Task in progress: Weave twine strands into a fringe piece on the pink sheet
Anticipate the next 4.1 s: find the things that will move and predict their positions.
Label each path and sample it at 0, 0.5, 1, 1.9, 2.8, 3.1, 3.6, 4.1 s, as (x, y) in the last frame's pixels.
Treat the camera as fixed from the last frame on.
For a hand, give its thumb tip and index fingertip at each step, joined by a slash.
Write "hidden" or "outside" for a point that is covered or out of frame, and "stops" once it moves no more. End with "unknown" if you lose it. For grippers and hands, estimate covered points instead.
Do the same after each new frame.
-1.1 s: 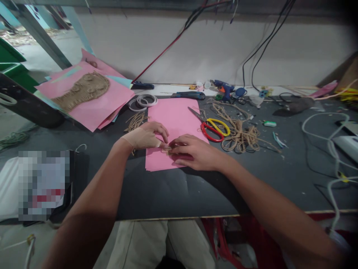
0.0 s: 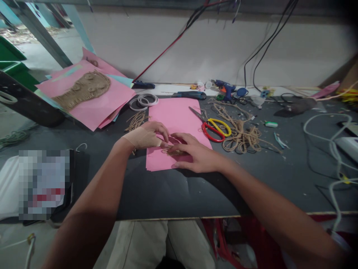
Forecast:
left hand: (168, 145)/(168, 144) (168, 150)/(167, 148) (169, 148)/(166, 147) (164, 149)/(164, 150) (165, 149)/(165, 147) (166, 149)/(165, 145) stops
right hand: (175, 169)/(168, 153) (174, 167)/(167, 155) (174, 164)/(166, 155) (175, 163)/(167, 155) (191, 132)/(184, 122) (199, 125)/(193, 119) (193, 134)/(183, 132) (185, 134)/(182, 135)

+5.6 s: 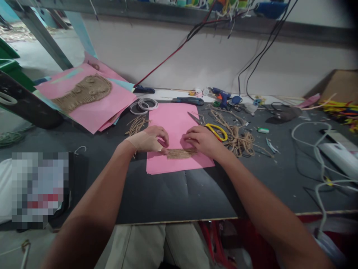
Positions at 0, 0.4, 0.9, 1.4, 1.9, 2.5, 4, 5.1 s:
left hand: (167, 153)/(166, 148) (167, 152)/(167, 148) (167, 152)/(167, 147) (170, 151)/(167, 148) (166, 145)/(166, 143) (148, 126)/(146, 125) (139, 118)/(140, 117) (174, 132)/(178, 133)
right hand: (186, 139)/(183, 139) (189, 137)/(187, 138) (187, 139)/(186, 140) (194, 135)/(190, 137) (200, 124)/(203, 123) (256, 202)/(218, 212) (200, 177)/(181, 169) (184, 139)/(184, 130)

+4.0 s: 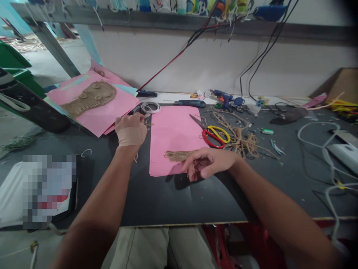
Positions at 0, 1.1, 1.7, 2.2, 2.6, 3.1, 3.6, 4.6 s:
short brown twine strand: hidden (181, 136) (173, 132) (181, 144) (181, 147) (179, 149) (180, 150) (182, 151)
left hand: (142, 121)/(143, 120) (176, 134)/(180, 135) (154, 127)/(156, 127) (173, 146)/(176, 144) (167, 148)/(170, 150) (167, 150)/(169, 151) (169, 152)/(167, 153) (168, 152)/(179, 151)
right hand: (203, 180)/(183, 171) (186, 141)/(186, 132) (196, 130)/(199, 134) (190, 138)/(194, 140) (190, 140)/(194, 139) (192, 147)/(192, 146) (195, 150)/(193, 150) (196, 151)/(190, 151)

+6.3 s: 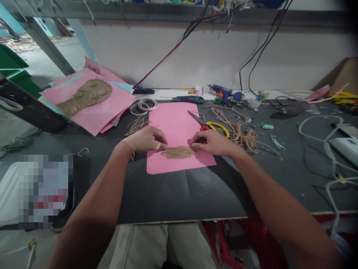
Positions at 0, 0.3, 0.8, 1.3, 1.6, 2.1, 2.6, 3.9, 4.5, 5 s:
short brown twine strand: hidden hidden hidden hidden hidden hidden hidden hidden (146, 126) (180, 132)
left hand: (165, 147)/(165, 147) (164, 149)/(164, 149) (161, 149)/(163, 150) (163, 150)/(163, 152) (173, 145)/(166, 148) (174, 147)/(167, 148) (169, 148)/(164, 149) (143, 126)/(143, 125) (143, 129)/(143, 130) (172, 133)/(173, 133)
right hand: (193, 147)/(192, 147) (193, 147)/(192, 147) (193, 147)/(188, 148) (192, 147)/(187, 149) (192, 148)/(187, 149) (193, 148)/(181, 149) (198, 147)/(187, 150) (199, 140)/(190, 144) (197, 139)/(190, 143) (188, 137)/(185, 127)

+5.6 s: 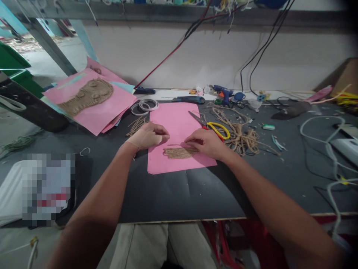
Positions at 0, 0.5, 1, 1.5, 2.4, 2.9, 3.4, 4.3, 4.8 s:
short brown twine strand: (175, 144) (175, 147) (177, 147) (178, 147) (179, 147) stops
left hand: (167, 139)/(169, 140) (166, 147)/(167, 148) (168, 145)/(166, 148) (173, 146)/(169, 147) (174, 147)/(170, 149) (174, 148)/(172, 147) (173, 148)/(177, 148) (174, 149)/(179, 149) (178, 147)/(178, 147)

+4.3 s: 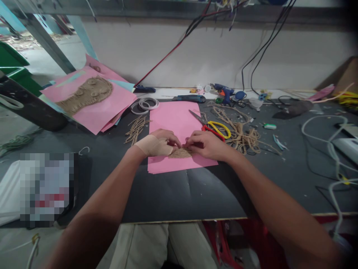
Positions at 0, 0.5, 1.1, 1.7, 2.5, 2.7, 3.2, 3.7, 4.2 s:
short brown twine strand: (181, 148) (181, 146) (184, 148) (179, 147) (173, 148) stops
left hand: (174, 148)/(180, 148) (178, 147)/(179, 146) (178, 147)/(183, 147) (173, 146)/(174, 144) (166, 148)/(169, 150) (166, 148)/(169, 150) (167, 148)/(169, 150) (168, 148)/(169, 148) (168, 152)/(169, 150)
right hand: (189, 148)/(184, 149) (192, 145)/(190, 146) (191, 143)/(193, 142) (184, 146)/(190, 143) (178, 153)/(175, 149) (177, 153)/(174, 150) (176, 153)/(174, 149) (179, 150)/(176, 143) (179, 152)/(177, 142)

